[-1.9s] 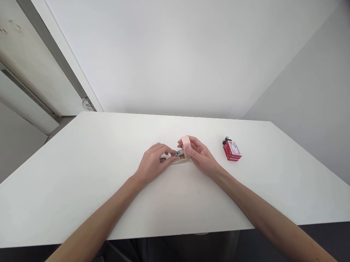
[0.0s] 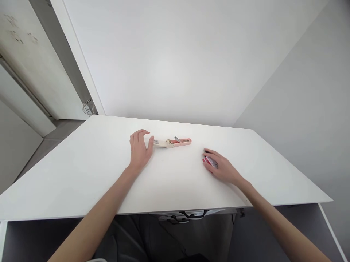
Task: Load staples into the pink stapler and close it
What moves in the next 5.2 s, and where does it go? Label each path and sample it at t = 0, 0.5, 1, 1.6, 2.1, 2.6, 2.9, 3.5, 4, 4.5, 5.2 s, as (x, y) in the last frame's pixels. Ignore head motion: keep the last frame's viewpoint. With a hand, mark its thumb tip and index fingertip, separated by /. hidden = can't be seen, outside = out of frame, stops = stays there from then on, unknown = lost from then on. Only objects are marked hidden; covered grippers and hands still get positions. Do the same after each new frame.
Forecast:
red and white staple box: (211, 162) (139, 176) (126, 157) (135, 144) hidden hidden hidden (138, 150) stops
black binder clips: (206, 151) (136, 163) (114, 151) (114, 151) (114, 151) (114, 151) (114, 151) (114, 151) (114, 151) (106, 149) (109, 148)
left hand: (152, 138)/(150, 134) (113, 141)/(113, 142) (108, 143)/(110, 142) (109, 144)/(111, 143) (109, 144)/(112, 144) (126, 150)/(124, 147) (125, 150)/(123, 147) (132, 153)/(133, 149) (132, 156)/(133, 151) (139, 158)/(137, 146) (147, 157)/(145, 147)
right hand: (206, 162)/(203, 156) (136, 177)/(129, 169) (125, 157)/(122, 149) (133, 143)/(130, 137) (136, 144)/(133, 140) (132, 144)/(127, 140) (133, 145)/(128, 140) (145, 168)/(137, 154) (151, 173)/(141, 162) (155, 166)/(151, 168) (156, 167)/(153, 169)

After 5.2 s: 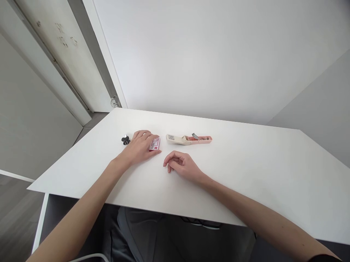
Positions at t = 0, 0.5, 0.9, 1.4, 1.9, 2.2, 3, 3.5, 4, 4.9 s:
red and white staple box: (155, 144) (166, 149) (187, 148) (184, 139) (182, 144) (186, 149) (188, 153) (188, 152) (188, 152) (189, 144)
left hand: (161, 151)/(160, 140) (174, 162)/(169, 137) (186, 145)/(183, 143) (181, 135)/(180, 136) (178, 134)/(175, 133) (186, 139)/(182, 138) (189, 142)/(185, 142) (189, 142)/(185, 142) (190, 141)/(185, 141) (187, 142)/(182, 134)
right hand: (170, 163)/(166, 166) (169, 152)/(168, 156) (191, 147)/(189, 157) (195, 140)/(187, 149) (202, 138)/(202, 139) (200, 141)/(196, 135) (205, 139)/(194, 135) (202, 139)/(197, 137) (201, 138)/(199, 135) (195, 142)/(195, 143)

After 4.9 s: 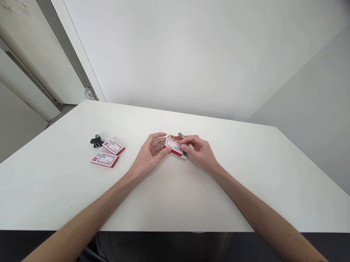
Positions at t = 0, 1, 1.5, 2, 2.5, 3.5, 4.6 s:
red and white staple box: (175, 148) (173, 142) (178, 147) (172, 154) (139, 129) (126, 136) (123, 136)
left hand: (172, 146)/(167, 136) (170, 145)/(166, 135) (175, 152)/(176, 136) (182, 168)/(177, 137) (150, 135)/(138, 118) (135, 135)/(126, 121) (157, 143)/(158, 141)
right hand: (181, 146)/(181, 145) (188, 138)/(182, 140) (186, 142)/(181, 142) (176, 159)/(171, 148) (180, 155)/(170, 146) (184, 146)/(180, 149) (197, 132)/(195, 130)

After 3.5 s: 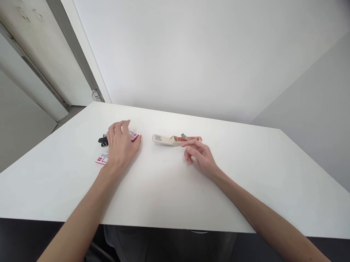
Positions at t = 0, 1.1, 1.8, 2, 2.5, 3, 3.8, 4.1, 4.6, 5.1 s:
pink stapler: (176, 141) (178, 141) (176, 142) (176, 146) (176, 145) (174, 147) (177, 148) (176, 148) (170, 149) (163, 142)
left hand: (140, 135)/(132, 121) (161, 143)/(162, 141) (170, 149)/(168, 141) (173, 152)/(171, 144) (174, 154)/(173, 145) (175, 156)/(171, 140) (167, 149)/(170, 151) (165, 151)/(170, 151) (168, 156)/(171, 136) (164, 146)/(170, 139)
right hand: (187, 147)/(183, 149) (199, 133)/(198, 131) (187, 145)/(186, 135) (183, 150)/(181, 142) (181, 154)/(181, 133) (181, 157)/(179, 134) (182, 150)/(181, 140) (182, 151)/(180, 140) (180, 154)/(177, 138) (180, 156)/(177, 137)

